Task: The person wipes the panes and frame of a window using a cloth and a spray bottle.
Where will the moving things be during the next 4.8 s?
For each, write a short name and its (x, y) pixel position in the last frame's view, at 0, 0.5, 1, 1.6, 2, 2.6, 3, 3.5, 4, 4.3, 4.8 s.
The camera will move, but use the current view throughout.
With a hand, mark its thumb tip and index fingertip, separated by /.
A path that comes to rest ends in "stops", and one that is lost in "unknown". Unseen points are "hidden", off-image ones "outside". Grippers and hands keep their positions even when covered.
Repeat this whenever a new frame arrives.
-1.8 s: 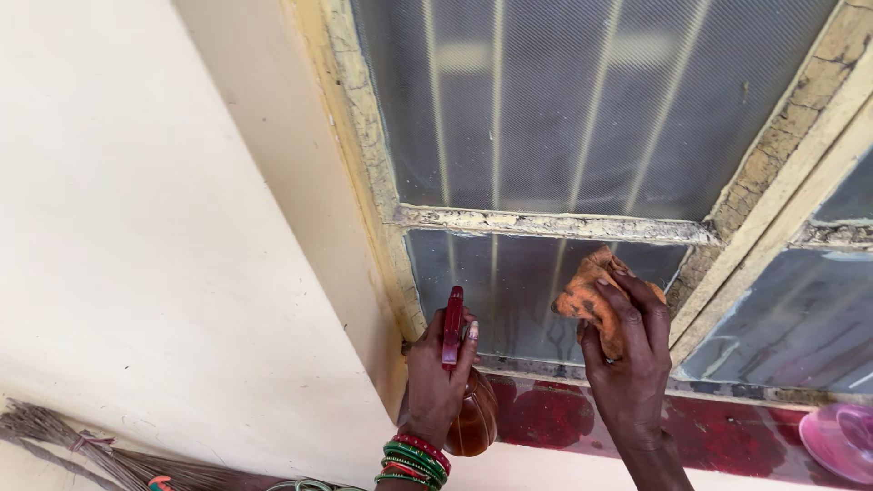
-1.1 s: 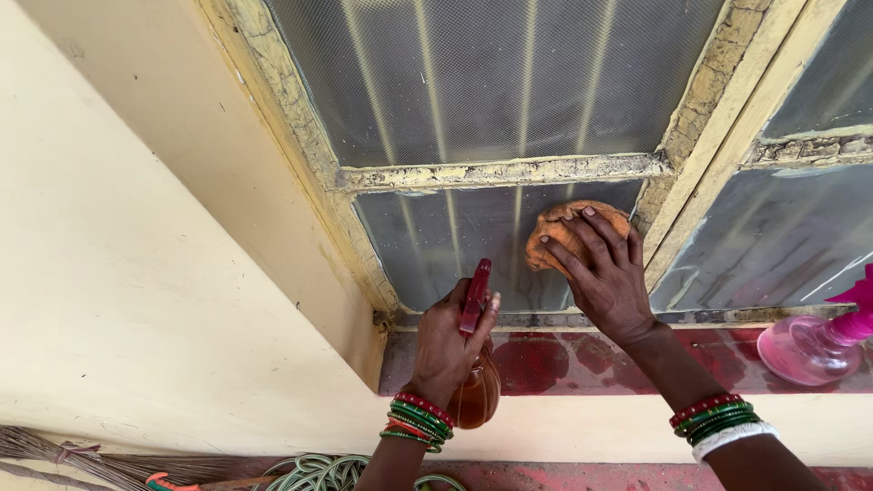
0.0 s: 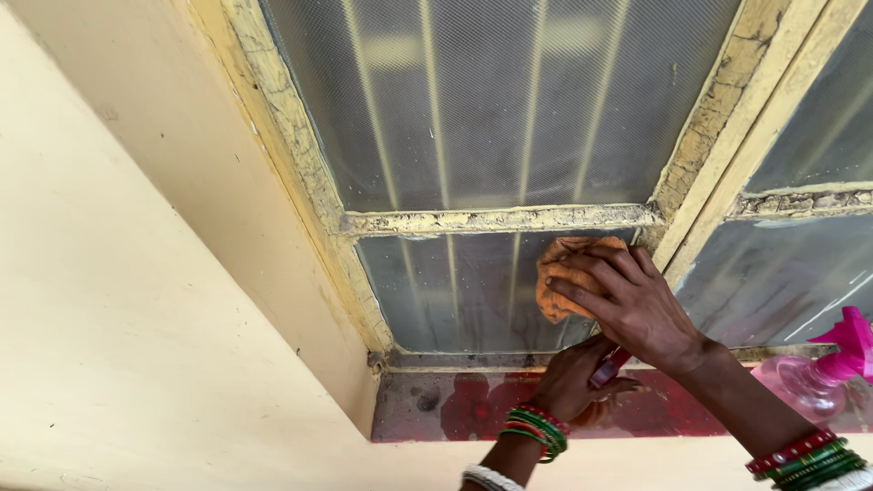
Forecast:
orange cleaning cloth: (573, 276) (499, 257) (442, 255) (405, 283) (409, 272) (461, 309) (514, 283) (511, 277) (529, 281) (527, 310) (536, 305)
left hand: (642, 391)/(626, 344) (514, 363)/(519, 344) (413, 342)/(416, 323) (376, 324)/(384, 313) (401, 331)/(367, 299) (461, 286)/(492, 240) (501, 253)/(550, 246) (496, 280)/(536, 244) (491, 284)/(538, 251) (488, 266)/(531, 242) (490, 267)/(532, 243)
right hand: (597, 307)/(554, 279) (495, 299)/(469, 264) (462, 300)/(416, 277) (436, 320)/(386, 309) (439, 315)/(396, 301) (444, 342)/(421, 321) (489, 294)/(514, 268) (484, 278)/(526, 265) (513, 289)/(552, 279) (504, 313)/(546, 300) (506, 321)/(544, 285)

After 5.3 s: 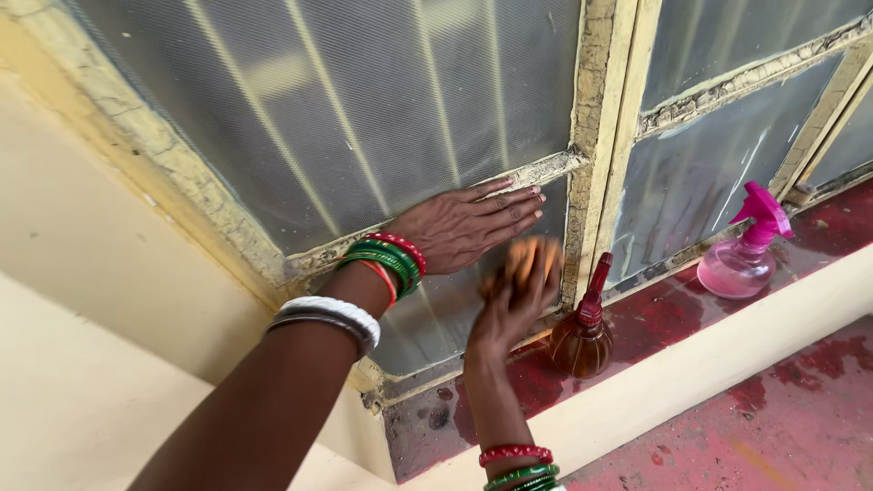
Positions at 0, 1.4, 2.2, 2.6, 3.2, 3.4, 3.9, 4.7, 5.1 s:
orange cleaning cloth: (528, 263) (541, 226) (533, 278) (529, 283) (531, 287) (536, 268) (525, 314) (535, 308) (464, 357)
right hand: (508, 281)/(541, 249) (521, 262)/(542, 220) (529, 290)/(553, 255) (521, 291)/(550, 261) (521, 310)/(545, 268) (528, 296)/(550, 256) (519, 324)/(546, 297) (512, 330)/(552, 293) (472, 348)/(483, 346)

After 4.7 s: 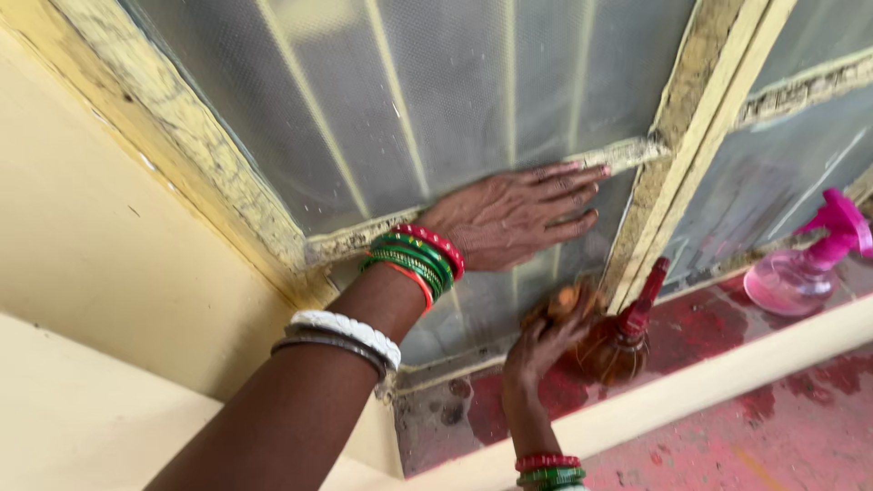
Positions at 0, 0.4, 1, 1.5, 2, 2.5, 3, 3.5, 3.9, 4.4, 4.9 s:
orange cleaning cloth: (567, 304) (482, 348) (472, 288) (474, 339) (493, 333) (520, 277) (525, 329) (564, 260) (474, 304) (437, 285) (377, 268)
left hand: (540, 238)/(590, 211) (538, 243)/(583, 211) (540, 231)/(580, 208) (537, 234)/(573, 211) (547, 231)/(576, 211) (550, 242)/(568, 206) (532, 237)/(567, 212) (546, 231)/(590, 212) (533, 234)/(563, 212) (399, 274)/(406, 215) (352, 313)/(331, 259)
right hand: (539, 325)/(588, 290) (492, 339)/(503, 337) (441, 322)/(483, 271) (473, 346)/(496, 317) (477, 354)/(506, 317) (498, 306)/(524, 256) (525, 346)/(546, 316) (542, 290)/(563, 242) (489, 343)/(457, 317) (452, 325)/(424, 307) (408, 320)/(373, 302)

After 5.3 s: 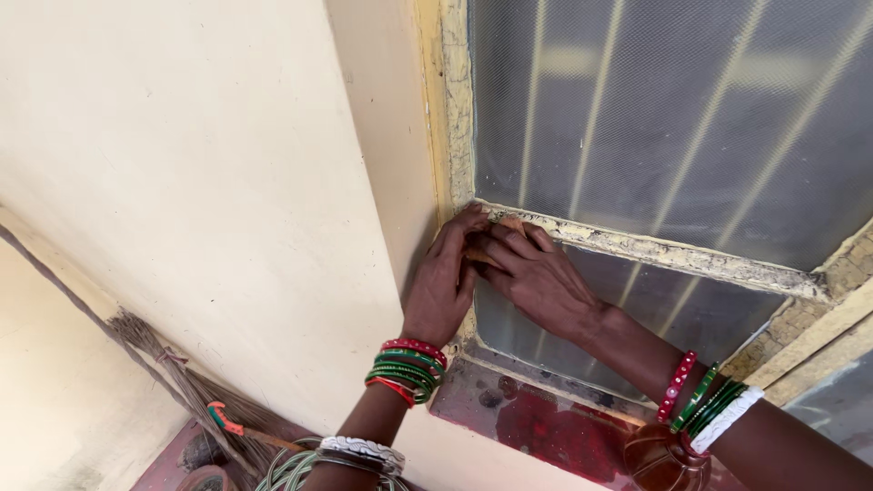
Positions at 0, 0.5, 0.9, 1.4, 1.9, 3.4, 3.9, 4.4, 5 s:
orange cleaning cloth: (499, 236) (488, 315) (496, 290) (494, 317) (494, 343) (519, 365) (525, 366) (535, 365) (579, 393)
left hand: (468, 267)/(479, 209) (465, 322)/(471, 274) (467, 334)/(466, 290) (471, 347)/(470, 310) (469, 346)/(464, 310) (468, 359)/(467, 322) (487, 361)/(484, 327) (503, 355)/(504, 324) (506, 370)/(511, 342)
right hand: (507, 291)/(486, 271) (502, 357)/(478, 337) (502, 330)/(480, 302) (499, 358)/(481, 340) (496, 381)/(479, 362) (512, 396)/(503, 381) (521, 401)/(504, 374) (534, 394)/(527, 373) (579, 402)/(571, 397)

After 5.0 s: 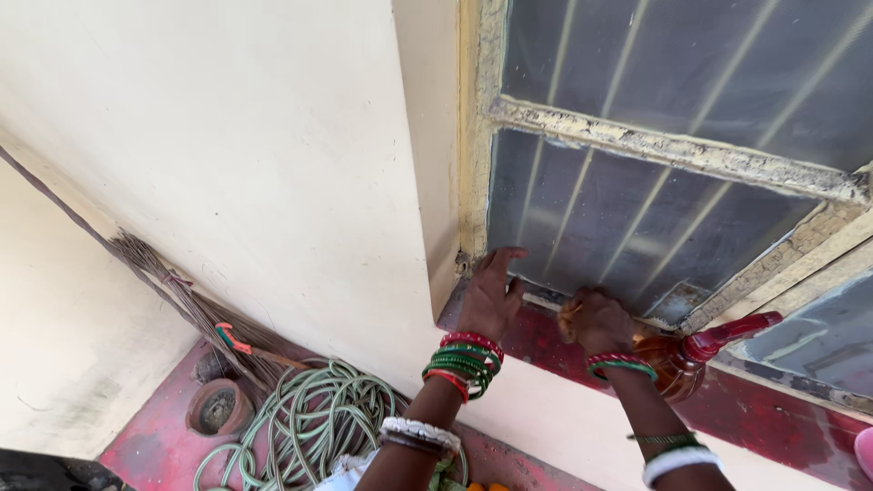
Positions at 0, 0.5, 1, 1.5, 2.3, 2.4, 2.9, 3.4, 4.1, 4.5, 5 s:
orange cleaning cloth: (578, 311) (588, 291) (563, 282) (549, 298) (551, 314) (550, 303) (604, 332) (535, 329) (531, 333) (564, 349) (552, 318)
left hand: (514, 280)/(520, 253) (555, 282)/(548, 279) (509, 269)/(512, 260) (502, 249)/(509, 241) (523, 269)/(530, 251) (509, 264)/(516, 245) (521, 282)/(519, 263) (553, 290)/(550, 277) (543, 266)/(540, 253) (517, 290)/(520, 306) (530, 268)/(517, 269)
right hand: (578, 318)/(571, 315) (616, 307)/(613, 290) (606, 311)/(610, 286) (598, 320)/(602, 306) (586, 315)/(576, 324) (594, 305)/(592, 313) (631, 284)/(628, 288) (595, 292)/(580, 276) (579, 294)/(572, 304) (609, 280)/(595, 283) (597, 281)/(583, 280)

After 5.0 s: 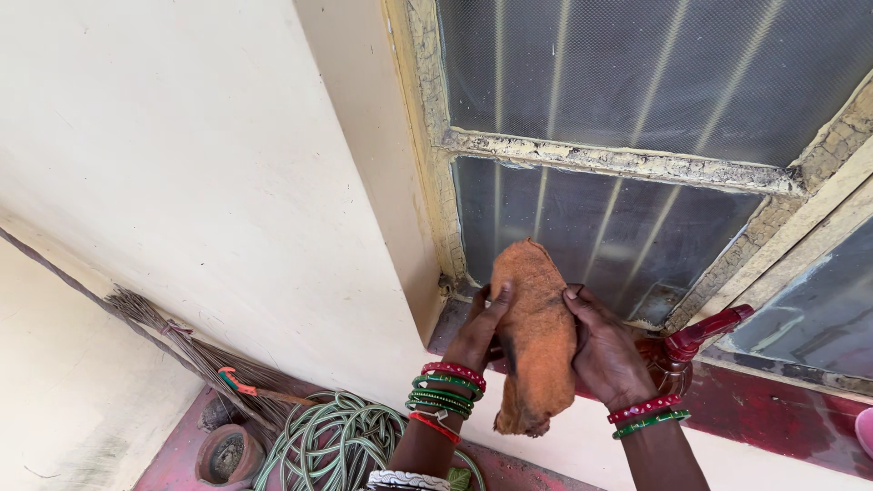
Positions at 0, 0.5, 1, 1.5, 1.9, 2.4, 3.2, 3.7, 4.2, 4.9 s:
orange cleaning cloth: (533, 334) (503, 276) (514, 265) (556, 274) (567, 282) (613, 296) (776, 362) (658, 357) (681, 366) (669, 373)
amber spray bottle with red trigger: (668, 359) (668, 359) (668, 359) (668, 359) (668, 359) (668, 359) (706, 360) (628, 332) (648, 342) (615, 341)
left hand: (504, 287)/(497, 288) (472, 263)/(468, 256) (483, 253)/(484, 249) (523, 274)/(524, 260) (524, 281)/(507, 275) (543, 287)/(541, 281) (673, 359)/(661, 333) (576, 348)/(575, 315) (629, 390)/(647, 341) (619, 373)/(618, 348)
right hand: (572, 293)/(559, 292) (567, 295)/(552, 303) (598, 288)/(592, 289) (600, 282)/(581, 274) (615, 285)/(597, 281) (624, 296)/(623, 275) (766, 369)/(793, 358) (669, 361)/(681, 351) (676, 366)/(678, 352) (686, 368)/(684, 358)

